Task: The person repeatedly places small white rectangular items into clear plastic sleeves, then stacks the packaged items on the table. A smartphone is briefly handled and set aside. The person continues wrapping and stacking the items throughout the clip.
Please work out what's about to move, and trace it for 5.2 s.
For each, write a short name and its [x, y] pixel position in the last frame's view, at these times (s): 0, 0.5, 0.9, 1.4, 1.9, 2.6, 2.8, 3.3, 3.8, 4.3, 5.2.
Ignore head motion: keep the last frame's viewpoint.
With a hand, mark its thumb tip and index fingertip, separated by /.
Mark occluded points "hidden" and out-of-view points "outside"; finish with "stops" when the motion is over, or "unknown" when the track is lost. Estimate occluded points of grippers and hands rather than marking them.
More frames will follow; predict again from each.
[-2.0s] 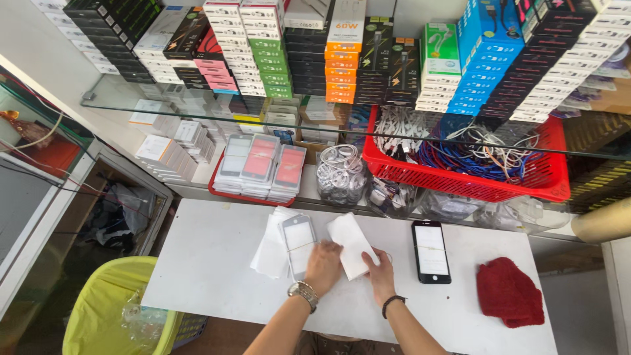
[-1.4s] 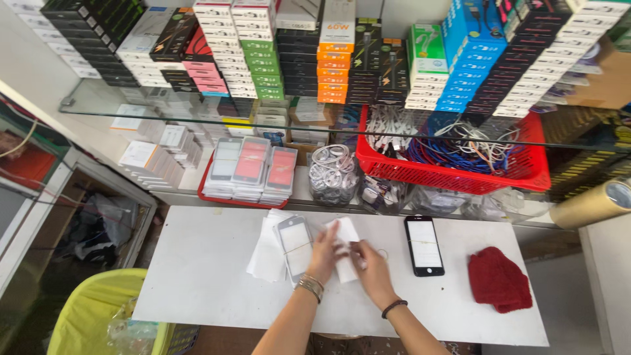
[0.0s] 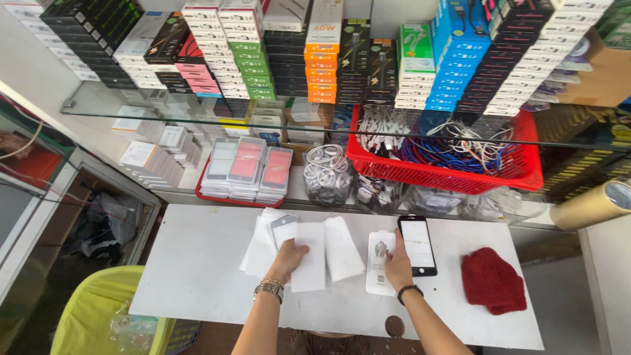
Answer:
rubber-banded clear pack of phone glass panels: [284, 231] [283, 244] [283, 231] [284, 239] [287, 248] stops
stack of white sleeves: [343, 248] [343, 248] [343, 248] [343, 248] [333, 236] [349, 240] [353, 248] [328, 236] [334, 246] [336, 257] [345, 246]
single white sleeve: [309, 257] [258, 251] [267, 249] [271, 245] [271, 230] [262, 245] stops
white printed screen protector: hidden hidden hidden hidden hidden hidden hidden hidden [327, 215] [402, 256] [389, 280]
left hand: [310, 247]/[308, 239] [259, 237]/[243, 227] [265, 239]/[257, 230] [270, 242]/[258, 227] [278, 229]/[266, 212] [333, 227]/[325, 218] [324, 242]/[311, 223] [324, 220]/[314, 213] [336, 222]/[341, 221] [324, 239]/[325, 240] [298, 239]/[307, 231]
right hand: [387, 249]/[397, 222] [295, 260]/[307, 225] [293, 263]/[313, 219] [296, 277]/[307, 236] [324, 256]/[355, 232] [353, 246]/[357, 244] [360, 250]/[364, 245] [322, 258]/[325, 234] [346, 239]/[348, 235] [402, 225]/[403, 217] [358, 243]/[370, 239]

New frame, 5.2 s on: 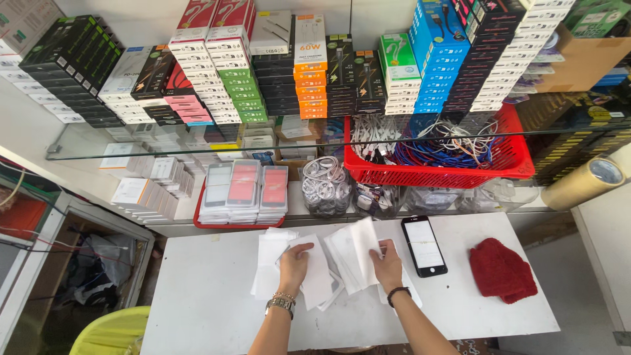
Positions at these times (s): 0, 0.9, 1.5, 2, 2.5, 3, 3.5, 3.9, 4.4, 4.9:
stack of white sleeves: [353, 254] [354, 279] [341, 269] [348, 256] [355, 254] [346, 275] [337, 268] [334, 262] [339, 259] [344, 257]
white printed screen protector: hidden [394, 214] [391, 267] [404, 272] [404, 272] [404, 272] hidden hidden hidden hidden
white printed screen protector: hidden hidden hidden hidden [344, 218] [403, 239] [397, 267] [390, 264] [398, 274] [398, 274]
left hand: [305, 254]/[312, 245] [363, 257]/[360, 253] [320, 255]/[315, 249] [312, 255]/[316, 249] [347, 225]/[349, 225] [346, 251]/[338, 254] [318, 253]/[318, 233] [304, 253]/[312, 245] [301, 251]/[309, 245] [342, 234]/[343, 232]
right hand: [365, 250]/[376, 244] [406, 197]/[407, 194] [381, 256]/[383, 231] [359, 251]/[372, 238] [361, 247]/[354, 240] [401, 217]/[407, 208] [387, 248]/[394, 239] [379, 260]/[385, 234] [351, 265]/[361, 246] [346, 257]/[344, 250]

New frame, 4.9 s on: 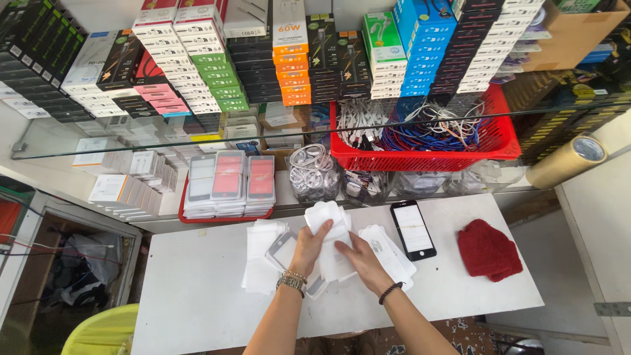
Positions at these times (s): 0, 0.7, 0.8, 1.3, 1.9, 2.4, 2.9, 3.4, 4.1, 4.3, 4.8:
stack of white sleeves: [332, 245] [343, 261] [342, 262] [328, 255] [338, 249] [331, 256] [357, 254] [334, 264] [324, 258] [325, 259] [353, 277]
white printed screen protector: hidden [346, 202] [348, 202] [372, 219] [381, 252] [386, 252] [385, 255] [384, 259] [384, 259] [385, 256] [371, 236]
left hand: [330, 221]/[332, 220] [350, 238]/[350, 235] [350, 239]/[351, 237] [328, 231]/[327, 235] [326, 226]/[329, 223] [324, 234]/[322, 232] [349, 233]/[351, 226] [324, 234]/[331, 242] [311, 224]/[312, 237] [313, 226]/[315, 237] [357, 247]/[359, 246]
right hand: [335, 245]/[333, 237] [357, 197]/[353, 192] [356, 200]/[351, 195] [369, 208]/[369, 203] [371, 264]/[391, 238] [386, 251]/[393, 242] [361, 258]/[370, 242] [334, 268]/[350, 245] [381, 275]/[392, 247] [382, 274]/[396, 243] [363, 261]/[383, 225]

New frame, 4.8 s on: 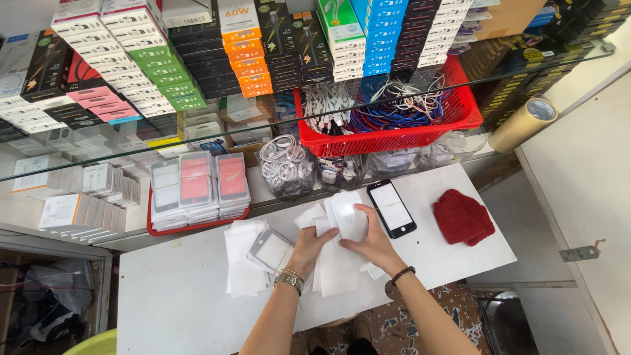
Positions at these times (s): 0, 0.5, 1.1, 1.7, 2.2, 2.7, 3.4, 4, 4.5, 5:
stack of white sleeves: [336, 261] [326, 268] [300, 253] [291, 244] [284, 255] [293, 248] [309, 229] [323, 243] [293, 251] [284, 255]
white printed screen protector: [349, 219] [354, 232] [361, 238] [367, 238] [367, 238] [367, 238] [367, 238] hidden hidden hidden
left hand: [337, 231]/[339, 230] [340, 233]/[332, 235] [286, 221]/[285, 224] [277, 219]/[275, 213] [263, 247]/[245, 230] [268, 247]/[271, 237] [294, 208]/[298, 207] [331, 227]/[326, 228] [274, 237]/[239, 216] [266, 238]/[268, 231]
right hand: [344, 244]/[359, 206] [357, 236]/[349, 232] [352, 253]/[368, 226] [297, 247]/[296, 239] [322, 247]/[335, 225] [321, 232]/[333, 220] [329, 237]/[331, 235] [339, 203]/[340, 203] [355, 204]/[353, 204] [321, 248]/[333, 217]

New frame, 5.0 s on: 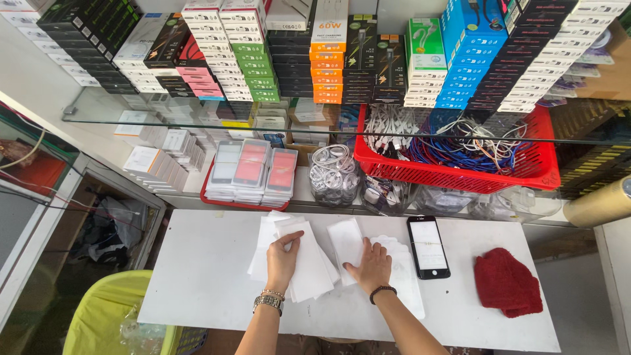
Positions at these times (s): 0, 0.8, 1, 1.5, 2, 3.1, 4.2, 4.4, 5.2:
stack of white sleeves: [310, 259] [332, 240] [337, 246] [347, 254] [341, 263] [319, 257] [320, 249] [323, 237] [347, 255]
left hand: [298, 238]/[302, 232] [323, 217]/[327, 221] [340, 226]/[342, 230] [355, 247]/[349, 246] [352, 248]/[345, 254] [305, 239]/[281, 216] [315, 225]/[316, 225] [325, 216]/[328, 218] [356, 240]/[353, 244]
right hand: [346, 266]/[367, 239] [350, 251]/[357, 241] [357, 251]/[356, 249] [364, 228]/[366, 229] [360, 230]/[359, 231] [391, 253]/[403, 227] [343, 240]/[343, 224] [331, 245]/[334, 232] [373, 229]/[372, 229]

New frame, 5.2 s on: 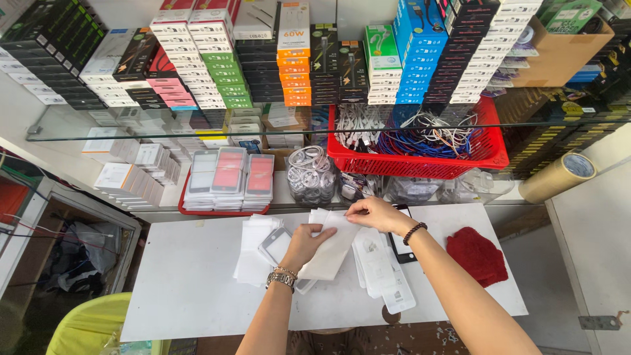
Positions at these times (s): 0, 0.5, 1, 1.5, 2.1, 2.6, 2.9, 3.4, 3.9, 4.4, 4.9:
rubber-banded clear pack of phone glass panels: [279, 248] [279, 248] [279, 248] [279, 248] [279, 248] [279, 248] [279, 248] [284, 262] [290, 252] [284, 254] [290, 259]
stack of white sleeves: [328, 246] [324, 254] [315, 252] [330, 224] [335, 217] [340, 226] [338, 208] [262, 227] [257, 247] stops
white printed screen protector: [376, 260] [390, 204] [372, 244] [372, 244] [372, 244] [372, 244] [372, 244] [372, 244] [372, 244] [372, 244] [372, 251]
left hand: [335, 231]/[333, 235] [322, 230]/[321, 239] [308, 236]/[272, 211] [324, 238]/[319, 219] [329, 225]/[323, 210] [323, 228]/[319, 215] [297, 217]/[327, 215] [262, 226]/[259, 223] [259, 240]/[251, 235] [250, 241]/[236, 228] [368, 258]/[348, 248]
right hand: [350, 219]/[350, 219] [407, 175]/[404, 177] [351, 230]/[355, 220] [337, 238]/[343, 223] [346, 221]/[350, 217] [351, 230]/[354, 220] [345, 222]/[348, 212] [295, 243]/[302, 224] [299, 273]/[306, 228] [288, 282]/[280, 240] [389, 280]/[412, 272]

